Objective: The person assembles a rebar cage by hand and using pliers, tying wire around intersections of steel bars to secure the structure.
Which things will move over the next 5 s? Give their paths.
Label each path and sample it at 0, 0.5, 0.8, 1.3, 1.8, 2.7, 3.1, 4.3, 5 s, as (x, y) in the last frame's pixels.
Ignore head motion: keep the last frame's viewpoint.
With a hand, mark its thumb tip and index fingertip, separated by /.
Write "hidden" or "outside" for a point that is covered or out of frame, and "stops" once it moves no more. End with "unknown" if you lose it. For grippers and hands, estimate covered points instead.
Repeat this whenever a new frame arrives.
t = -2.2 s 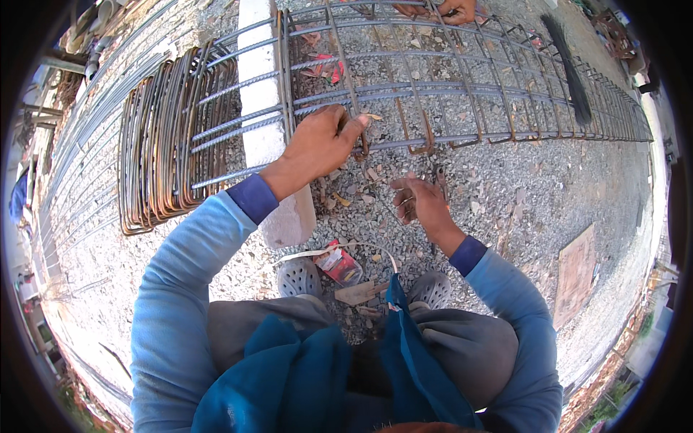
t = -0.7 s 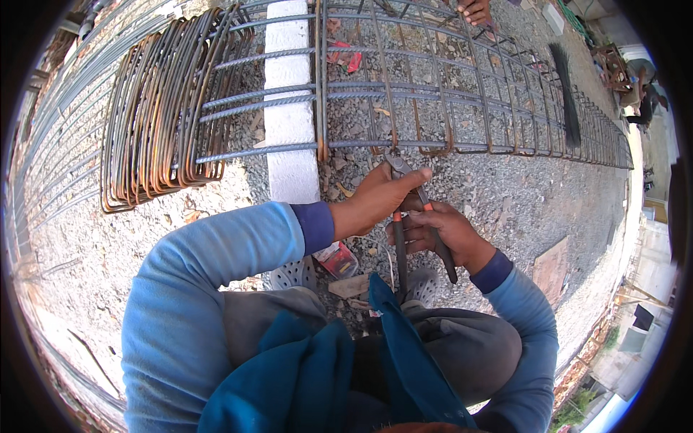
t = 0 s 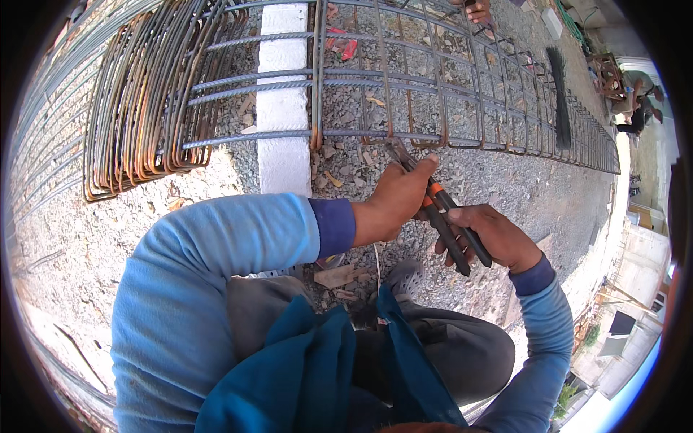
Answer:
pliers with black and orange handles: (429, 193) (448, 170) (445, 164) (445, 154) (446, 164) (384, 193) (392, 198) hidden hidden
left hand: (434, 157)/(430, 183) (435, 133)/(440, 161) (390, 174)/(371, 160) (382, 163)/(373, 152) (381, 164)/(368, 144) (405, 182)/(361, 139) (393, 239)/(405, 185) (427, 201)/(434, 194) (426, 205)/(432, 197)
right hand: (451, 217)/(438, 230) (492, 197)/(485, 150) (494, 187)/(483, 142) (499, 167)/(480, 125) (486, 209)/(486, 166) (389, 238)/(404, 220) (397, 247)/(398, 228) (427, 199)/(433, 178) (422, 233)/(422, 214)

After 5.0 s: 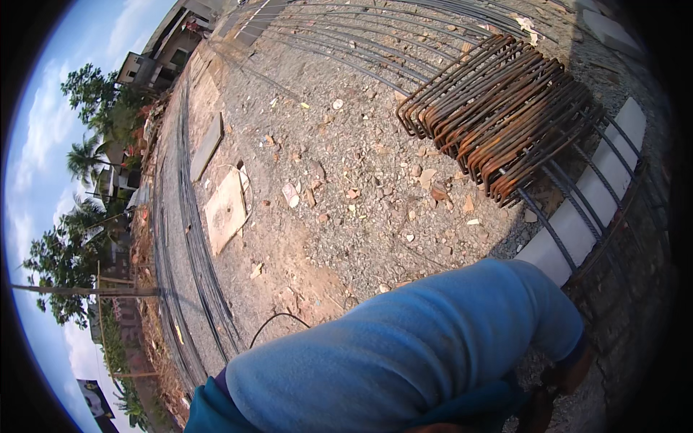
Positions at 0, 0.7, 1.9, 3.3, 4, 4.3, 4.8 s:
pliers with black and orange handles: hidden (568, 375) (606, 380) hidden hidden hidden hidden
thin piece of tie wire: hidden hidden hidden (598, 413) hidden hidden (635, 340)
left hand: (548, 383)/(555, 382) (549, 392)/(554, 391) (580, 406)/(590, 406) (591, 417)/(598, 411) unknown
right hand: (536, 395)/(546, 385) (542, 404)/(553, 394) (573, 409)/(580, 404) unknown

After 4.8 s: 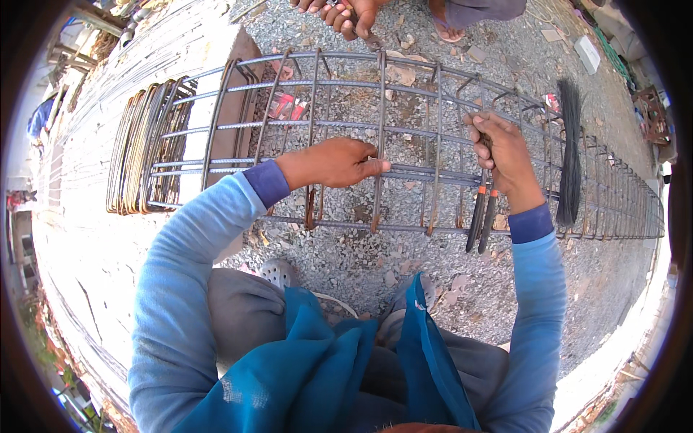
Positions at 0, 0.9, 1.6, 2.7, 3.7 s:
thin piece of tie wire: (388, 167) (387, 144) (378, 136) (386, 119) (376, 122)
left hand: (386, 163)/(365, 159) (380, 152)/(388, 147) (369, 156)/(377, 147) (386, 125)/(370, 122) (365, 128)/(363, 110)
right hand: (476, 118)/(464, 115) (452, 121)/(439, 115) (445, 116)/(438, 109) (393, 121)/(392, 121) (381, 123)/(393, 129)

